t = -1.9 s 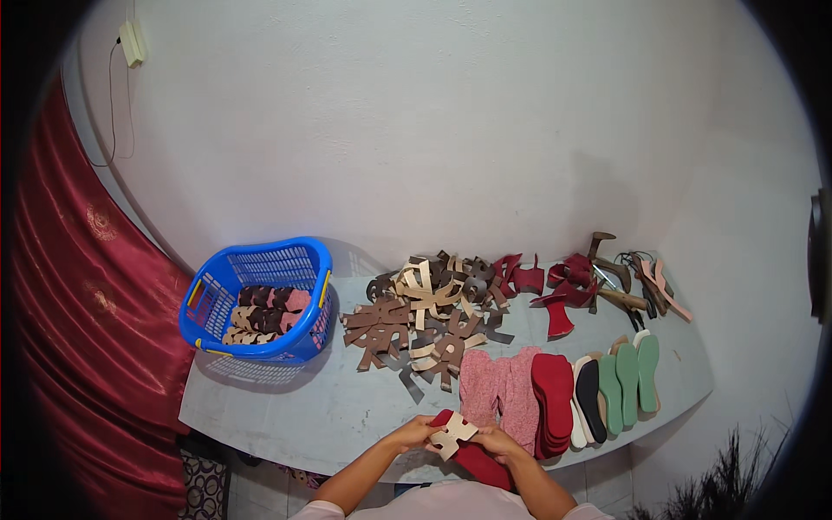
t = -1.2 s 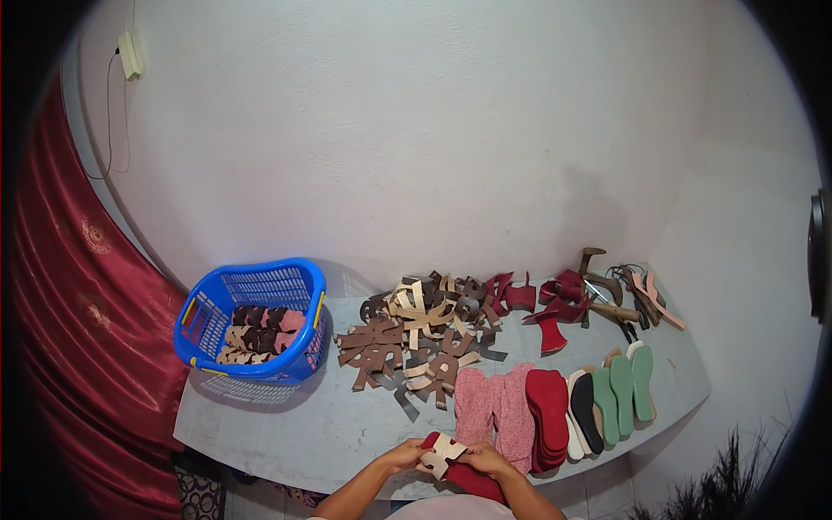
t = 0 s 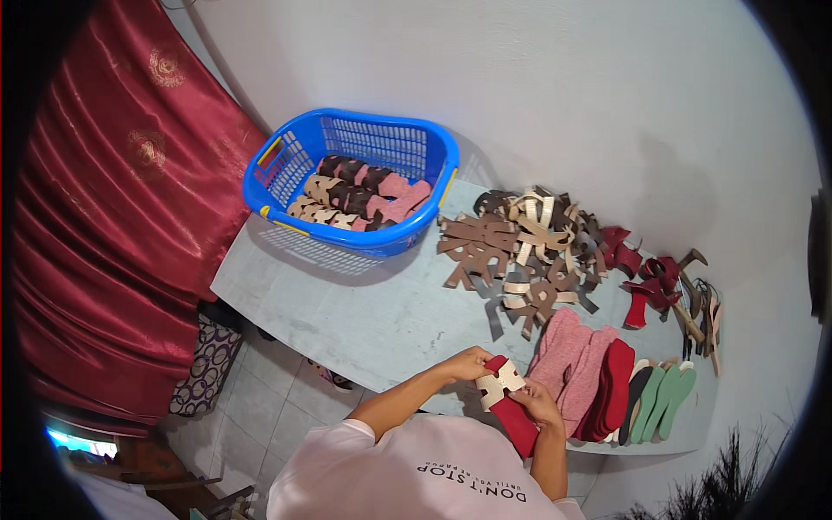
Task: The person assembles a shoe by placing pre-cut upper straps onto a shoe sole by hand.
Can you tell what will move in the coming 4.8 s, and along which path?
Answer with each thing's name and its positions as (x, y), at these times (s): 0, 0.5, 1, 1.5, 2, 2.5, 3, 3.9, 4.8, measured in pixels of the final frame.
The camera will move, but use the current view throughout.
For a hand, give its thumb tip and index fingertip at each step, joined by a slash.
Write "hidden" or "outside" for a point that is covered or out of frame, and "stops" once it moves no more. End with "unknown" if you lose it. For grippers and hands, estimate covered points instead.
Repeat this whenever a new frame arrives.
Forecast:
red sole with cream strap: (511, 408) (461, 394) (433, 371) (414, 290) (378, 157) (398, 208) (400, 218) (401, 221) (392, 210)
left hand: (494, 378)/(502, 374) (434, 361)/(447, 358) (408, 337)/(419, 333) (378, 268)/(387, 259) (337, 178)/(351, 162) (357, 233)/(358, 226) (370, 243)/(365, 235) (370, 241)/(366, 233) (349, 204)/(353, 193)
right hand: (509, 395)/(506, 385) (459, 380)/(459, 374) (428, 360)/(428, 350) (412, 287)/(404, 269) (384, 150)/(375, 146) (388, 202)/(386, 206) (390, 218)/(383, 219) (390, 206)/(390, 207) (469, 231)/(467, 230)

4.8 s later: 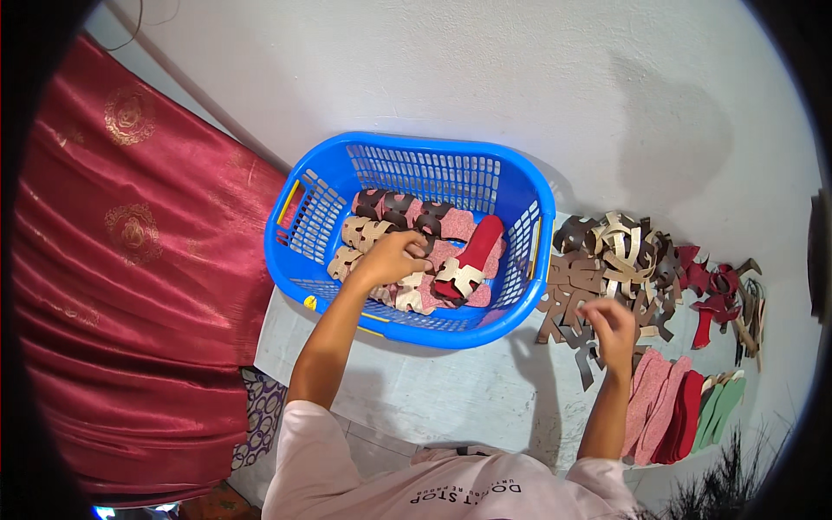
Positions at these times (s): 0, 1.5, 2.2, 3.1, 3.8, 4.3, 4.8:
pink speckled sole: (643, 396) (643, 396) (637, 400) (597, 406) (583, 411) (557, 390) (535, 372)
left hand: (425, 272)/(424, 252) (626, 408)/(621, 390) (639, 403)/(631, 373) (554, 381)/(559, 374) (567, 443)/(575, 432) (556, 408)/(567, 391) (532, 392)/(542, 369)
right hand: (590, 313)/(586, 310) (643, 431)/(656, 418) (631, 429)/(638, 416) (635, 423)/(630, 413) (593, 409)/(581, 412) (579, 394)/(578, 393) (638, 330)/(643, 324)

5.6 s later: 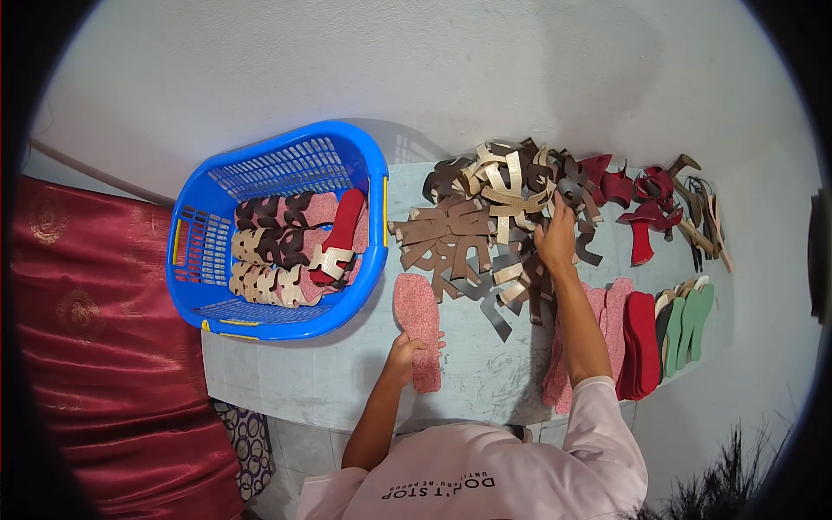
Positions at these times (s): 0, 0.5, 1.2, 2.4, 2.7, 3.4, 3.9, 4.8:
pink speckled sole: (420, 330) (413, 333) (466, 349) (493, 413) (489, 438) (485, 429) (481, 428) (471, 425)
beige textured H-shaped strap: hidden (515, 225) (540, 317) (513, 378) (511, 396) (503, 404) (500, 403) (483, 402)
left hand: (425, 346)/(431, 323) (419, 347)/(425, 325) (467, 354)/(478, 340) (479, 400)/(472, 388) (490, 401)/(492, 382) (489, 397)/(496, 375) (487, 392)/(495, 373) (466, 385)/(472, 372)
right hand: (541, 226)/(555, 195) (531, 229)/(532, 224) (564, 344)/(563, 338) (540, 383)/(542, 382) (534, 393)/(538, 390) (519, 406)/(524, 402) (514, 409)/(518, 405) (519, 411)/(521, 391)

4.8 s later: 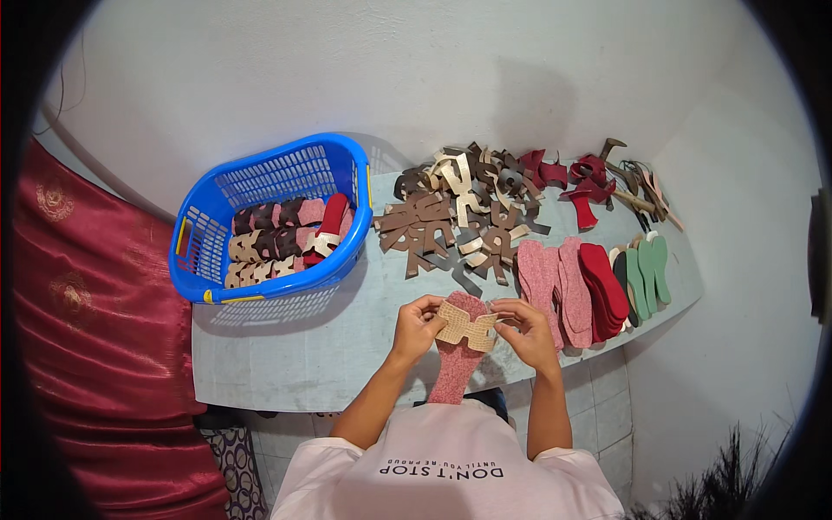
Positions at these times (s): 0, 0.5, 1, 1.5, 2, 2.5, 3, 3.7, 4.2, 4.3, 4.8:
pink speckled sole: (459, 354) (457, 355) (455, 354) (454, 353) (451, 350) (448, 351) (448, 349) (453, 352) (468, 347) (474, 347) (521, 337)
beige textured H-shaped strap: (465, 328) (465, 328) (463, 324) (459, 324) (454, 322) (451, 322) (449, 321) (457, 324) (474, 319) (480, 318) (522, 309)
left hand: (447, 318)/(450, 304) (448, 318)/(450, 303) (445, 316)/(448, 301) (441, 315)/(443, 301) (438, 315)/(439, 302) (439, 316)/(439, 303) (433, 314)/(436, 301) (437, 321)/(445, 312) (455, 315)/(461, 305) (461, 313)/(466, 305) (501, 304)/(509, 296)
right hand: (499, 326)/(495, 305) (495, 328)/(492, 295) (490, 329)/(483, 301) (478, 324)/(476, 303) (469, 318)/(468, 303) (464, 312)/(464, 312) (460, 310)/(458, 306) (467, 309)/(460, 309) (487, 308)/(481, 311) (493, 306)/(487, 310) (531, 297)/(528, 299)

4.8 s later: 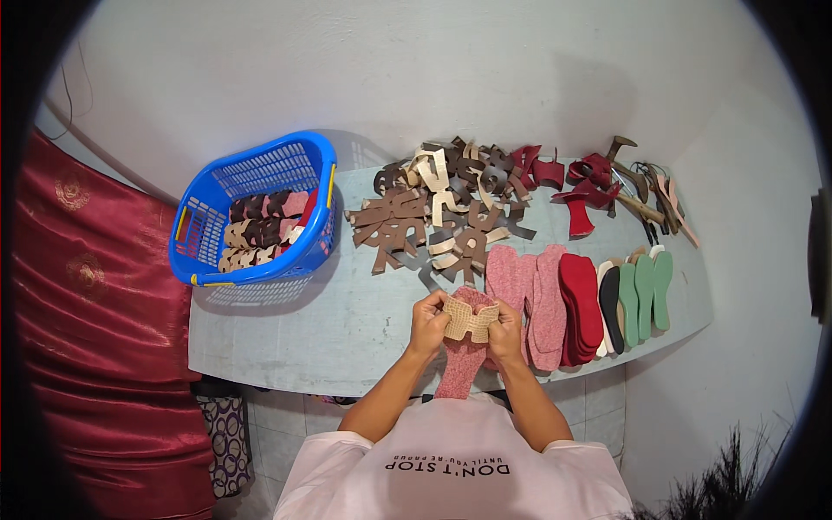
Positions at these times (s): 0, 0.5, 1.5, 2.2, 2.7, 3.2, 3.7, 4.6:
pink speckled sole: (464, 351) (497, 348) (500, 344) (493, 341) (492, 341) (494, 345) (497, 345) (503, 336)
beige textured H-shaped strap: (469, 321) (498, 320) (502, 313) (495, 310) (494, 310) (498, 317) (498, 316) (505, 310)
left hand: (449, 313)/(456, 306) (481, 317)/(487, 309) (483, 311)/(494, 301) (478, 305)/(482, 299) (474, 306)/(478, 301) (475, 312)/(478, 306) (477, 309)/(480, 305) (483, 300)/(487, 293)
right hand: (483, 310)/(477, 312) (515, 314)/(504, 312) (519, 311)/(508, 304) (510, 306)/(500, 295) (505, 302)/(501, 291) (513, 306)/(520, 289) (524, 307)/(528, 292) (538, 314)/(539, 291)

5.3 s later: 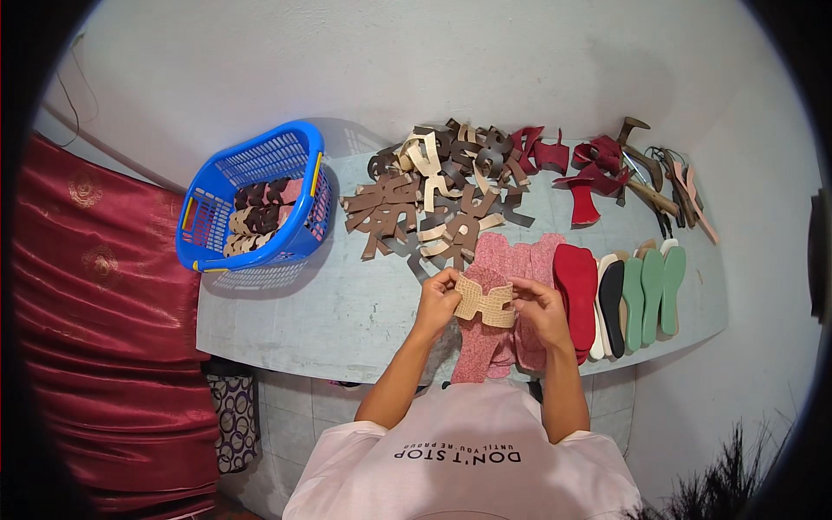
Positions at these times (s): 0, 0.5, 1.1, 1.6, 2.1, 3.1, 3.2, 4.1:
pink speckled sole: (480, 333) (491, 334) (426, 324) (427, 330) (440, 332) (448, 340) (452, 336) (460, 339)
beige textured H-shaped strap: (484, 303) (511, 314) (470, 321) (467, 329) (476, 329) (488, 331) (493, 328) (497, 330)
left hand: (462, 294)/(465, 289) (496, 293)/(498, 291) (470, 297)/(471, 295) (466, 308)/(468, 304) (474, 306)/(482, 292) (466, 301)/(477, 288) (467, 314)/(478, 295) (484, 321)/(487, 317)
right hand: (519, 297)/(509, 282) (533, 309)/(543, 305) (477, 323)/(472, 323) (481, 331)/(477, 313) (488, 331)/(487, 304) (498, 329)/(497, 311) (502, 327)/(501, 307) (509, 326)/(507, 308)

